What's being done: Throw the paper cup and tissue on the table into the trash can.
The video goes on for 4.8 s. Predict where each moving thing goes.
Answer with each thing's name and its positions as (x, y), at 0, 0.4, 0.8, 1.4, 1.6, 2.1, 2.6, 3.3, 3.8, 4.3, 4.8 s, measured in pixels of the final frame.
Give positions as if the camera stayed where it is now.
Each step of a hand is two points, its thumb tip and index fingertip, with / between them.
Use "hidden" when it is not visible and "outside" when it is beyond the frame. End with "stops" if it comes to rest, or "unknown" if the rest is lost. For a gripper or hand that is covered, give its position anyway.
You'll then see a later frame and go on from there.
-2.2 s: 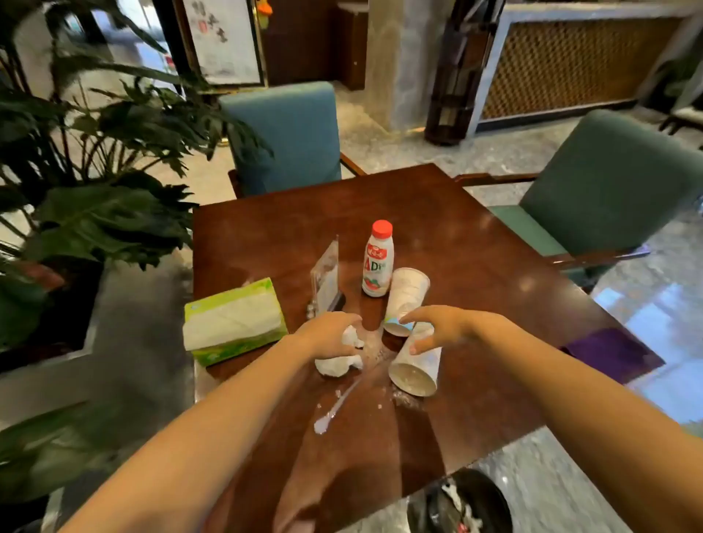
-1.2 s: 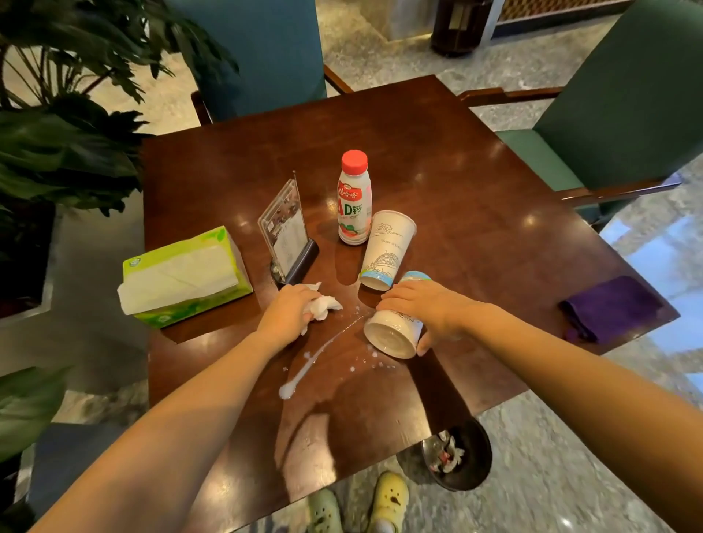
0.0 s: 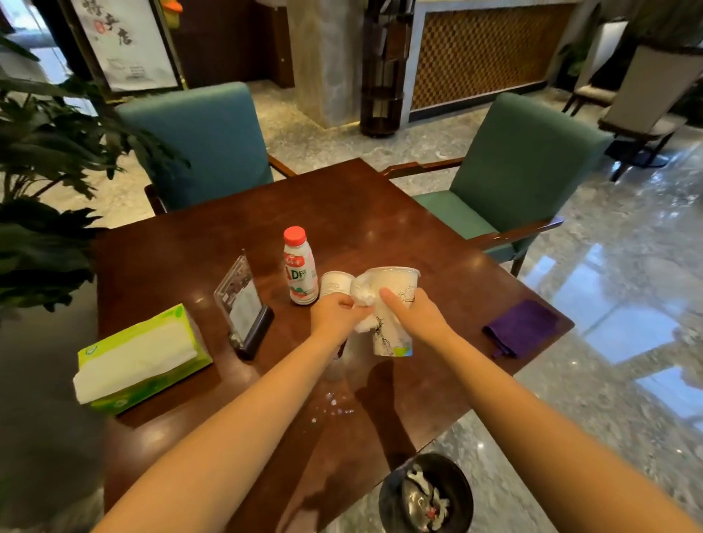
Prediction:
white paper cup: (392, 310) (433, 294) (435, 296) (445, 302) (449, 310) (474, 332) (563, 357) (561, 508) (475, 519) (452, 507) (443, 518)
white paper cup: (336, 288) (336, 288) (336, 288) (342, 298) (339, 301) (381, 290) (506, 301) (521, 457) (439, 487) (417, 486) (420, 494)
crumpled white tissue: (364, 304) (408, 288) (415, 294) (426, 303) (430, 310) (454, 327) (540, 348) (543, 495) (461, 509) (439, 506) hidden
left hand: (372, 305)/(360, 309) (408, 303)/(411, 291) (418, 298)/(401, 270) (352, 314)/(327, 293) (356, 320)/(326, 306) (390, 307)/(364, 294) (518, 321)/(491, 302) (542, 483)/(519, 459) (453, 499)/(438, 488) (429, 495)/(415, 490) (434, 500)/(427, 484)
right hand: (379, 290)/(401, 297) (407, 280)/(449, 277) (415, 286)/(446, 281) (431, 291)/(453, 286) (435, 299)/(456, 296) (459, 319)/(476, 320) (547, 341)/(558, 340) (549, 489)/(562, 493) (466, 502)/(484, 514) (449, 501)/(475, 508) (448, 510)/(464, 506)

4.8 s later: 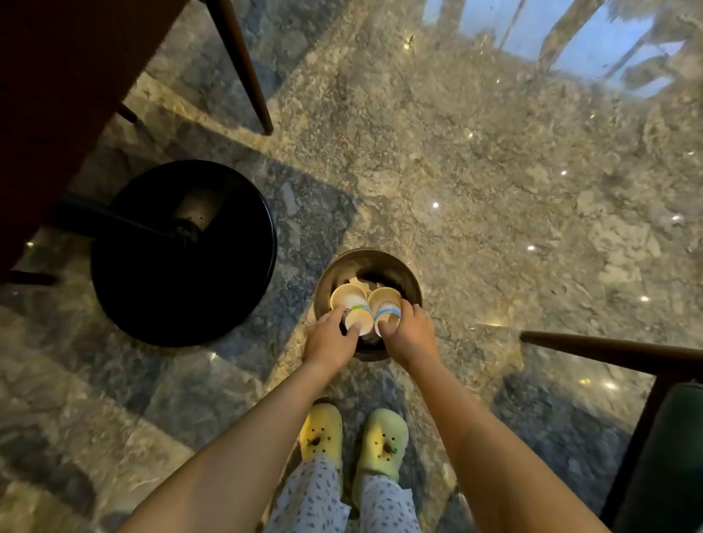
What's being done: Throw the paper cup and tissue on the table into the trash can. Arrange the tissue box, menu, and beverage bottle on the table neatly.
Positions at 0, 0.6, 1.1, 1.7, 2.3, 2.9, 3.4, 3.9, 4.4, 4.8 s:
left hand: (356, 320)/(343, 303) (349, 345)/(335, 321) unknown
right hand: (382, 319)/(405, 297) (373, 341)/(394, 293) unknown

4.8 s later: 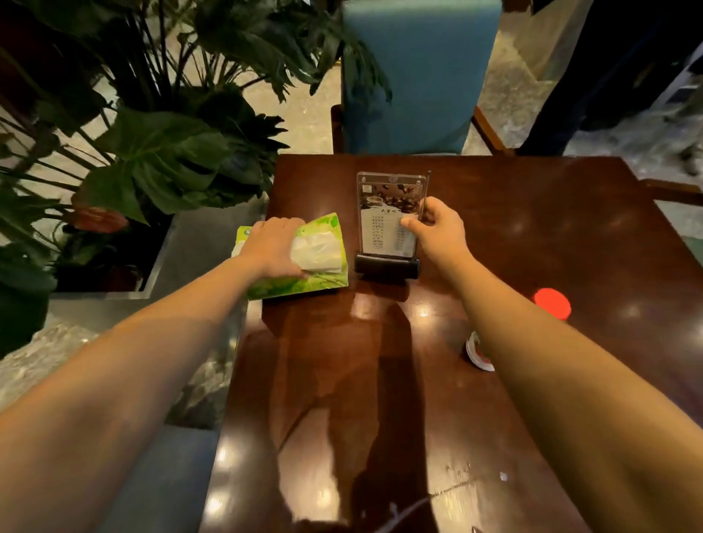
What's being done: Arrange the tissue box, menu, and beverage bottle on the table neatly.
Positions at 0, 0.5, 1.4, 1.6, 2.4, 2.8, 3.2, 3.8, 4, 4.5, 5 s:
green tissue box: (293, 258) (302, 242) stops
white beverage bottle with red cap: (516, 330) (516, 330) (516, 330) (516, 330) (511, 329) (509, 322) (488, 255) (461, 220) (459, 220) (453, 221) (453, 221)
left hand: (313, 276)/(306, 227) (318, 258)/(315, 207) (346, 271)/(335, 225) (350, 281)/(341, 235) (501, 368)/(497, 309) (497, 360)/(496, 312) (480, 295)/(471, 254) (432, 273)/(419, 235) (431, 275)/(418, 241) (446, 288)/(432, 250) (529, 413)/(506, 353)
right hand: (405, 218)/(405, 212) (403, 205)/(403, 196) (404, 263)/(427, 227) (404, 313)/(424, 271) (510, 333)/(529, 288) (512, 324)/(520, 287) (493, 249)/(496, 221) (458, 213)/(466, 188) (458, 219)/(470, 191) (491, 276)/(517, 235) (589, 450)/(626, 396)

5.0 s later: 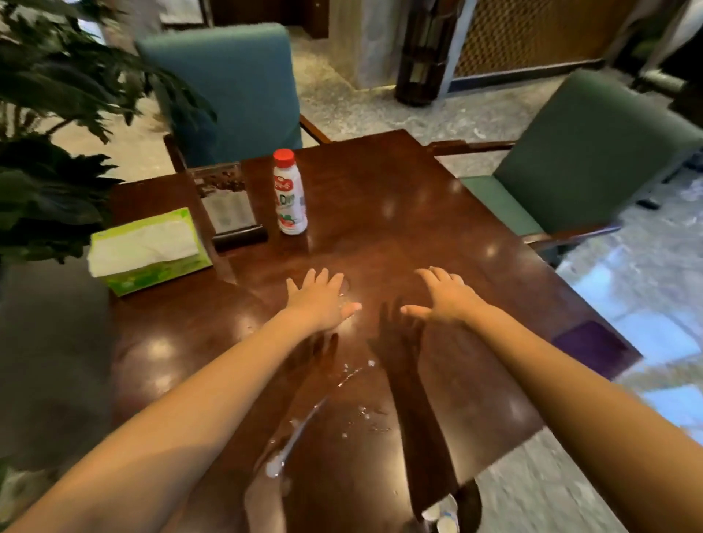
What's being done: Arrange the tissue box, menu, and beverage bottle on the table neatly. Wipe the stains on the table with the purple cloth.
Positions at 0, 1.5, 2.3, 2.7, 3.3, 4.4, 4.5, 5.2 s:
purple cloth: (593, 348) (587, 356) (613, 319) (493, 264) (388, 272) (361, 259) (360, 245) (300, 277)
left hand: (360, 302)/(340, 272) (565, 362)/(560, 350) (578, 330)/(577, 312) (460, 272)/(454, 260) (340, 264)/(334, 250) (273, 307)/(255, 287) (272, 307)/(256, 287) (243, 320)/(221, 300)
right hand: (400, 307)/(416, 268) (603, 352)/(614, 338) (634, 282)/(622, 285) (527, 237)/(521, 231) (390, 264)/(397, 234) (343, 271)/(333, 248) (338, 254)/(334, 233) (271, 289)/(268, 263)

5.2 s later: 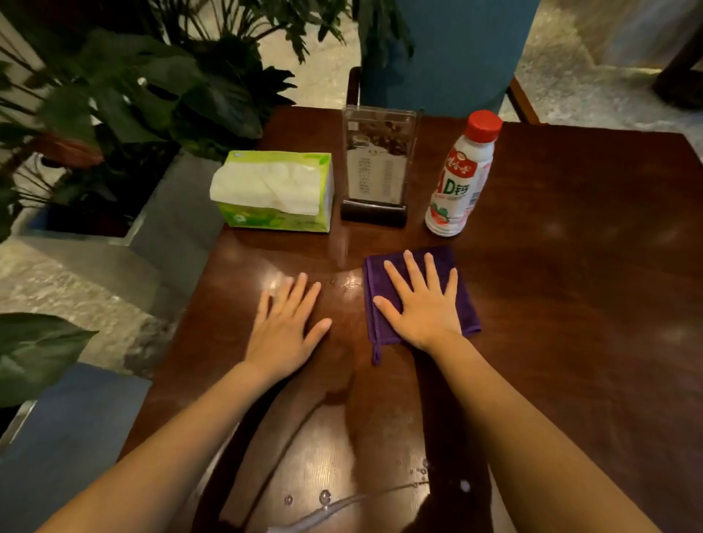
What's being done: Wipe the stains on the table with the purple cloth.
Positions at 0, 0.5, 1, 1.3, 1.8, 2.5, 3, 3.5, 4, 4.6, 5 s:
purple cloth: (420, 298) (347, 303) (294, 289) (253, 306) (246, 365) (429, 385) (506, 463) outside (415, 515) (333, 508) outside
left hand: (327, 318)/(316, 280) (265, 351)/(249, 310) (210, 381)/(201, 331) (190, 417)/(180, 360) (169, 485)/(162, 413) (227, 489)/(225, 413) (216, 529)/(213, 443) (221, 520)/(209, 452) (221, 524)/(213, 452) (221, 508)/(212, 451) outside/(167, 482)
right hand: (377, 296)/(388, 258) (301, 307)/(314, 267) (250, 291)/(263, 255) (207, 309)/(223, 271) (200, 375)/(210, 330) (390, 376)/(400, 337) (470, 442)/(474, 401) outside/(403, 486) (363, 493)/(393, 437) (298, 493)/(308, 442) (254, 520)/(259, 468)

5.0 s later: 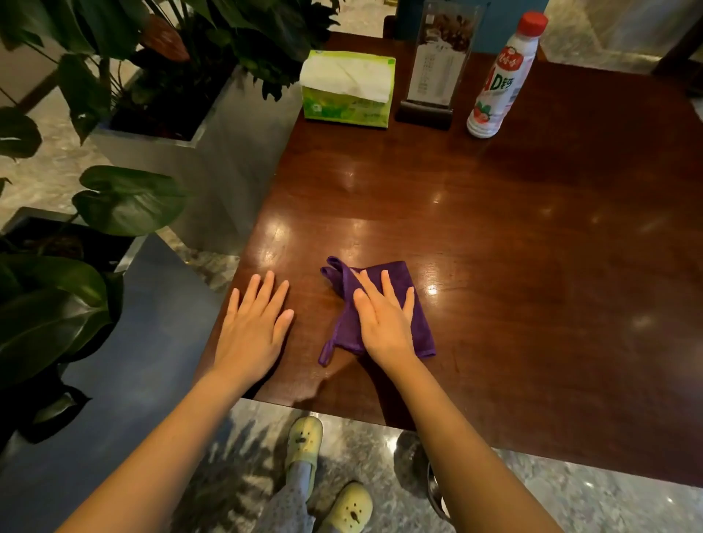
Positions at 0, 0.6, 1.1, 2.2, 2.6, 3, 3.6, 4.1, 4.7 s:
purple cloth: (379, 309) (353, 343) (406, 289) (302, 377) (304, 379) (324, 328) (349, 341) (351, 308) (409, 294)
left hand: (289, 308)/(282, 275) (284, 322)/(275, 287) (283, 318)/(275, 285) (270, 304)/(275, 284) (291, 345)/(292, 324) (289, 298)/(293, 285) (308, 331)/(319, 312) (249, 358)/(244, 321) (274, 356)/(268, 316)
right hand: (356, 288)/(352, 266) (307, 350)/(306, 312) (369, 279)/(378, 249) (267, 356)/(284, 319) (342, 354)/(337, 315) (378, 301)/(370, 282) (403, 342)/(404, 323) (323, 323)/(311, 290) (380, 301)/(377, 270)

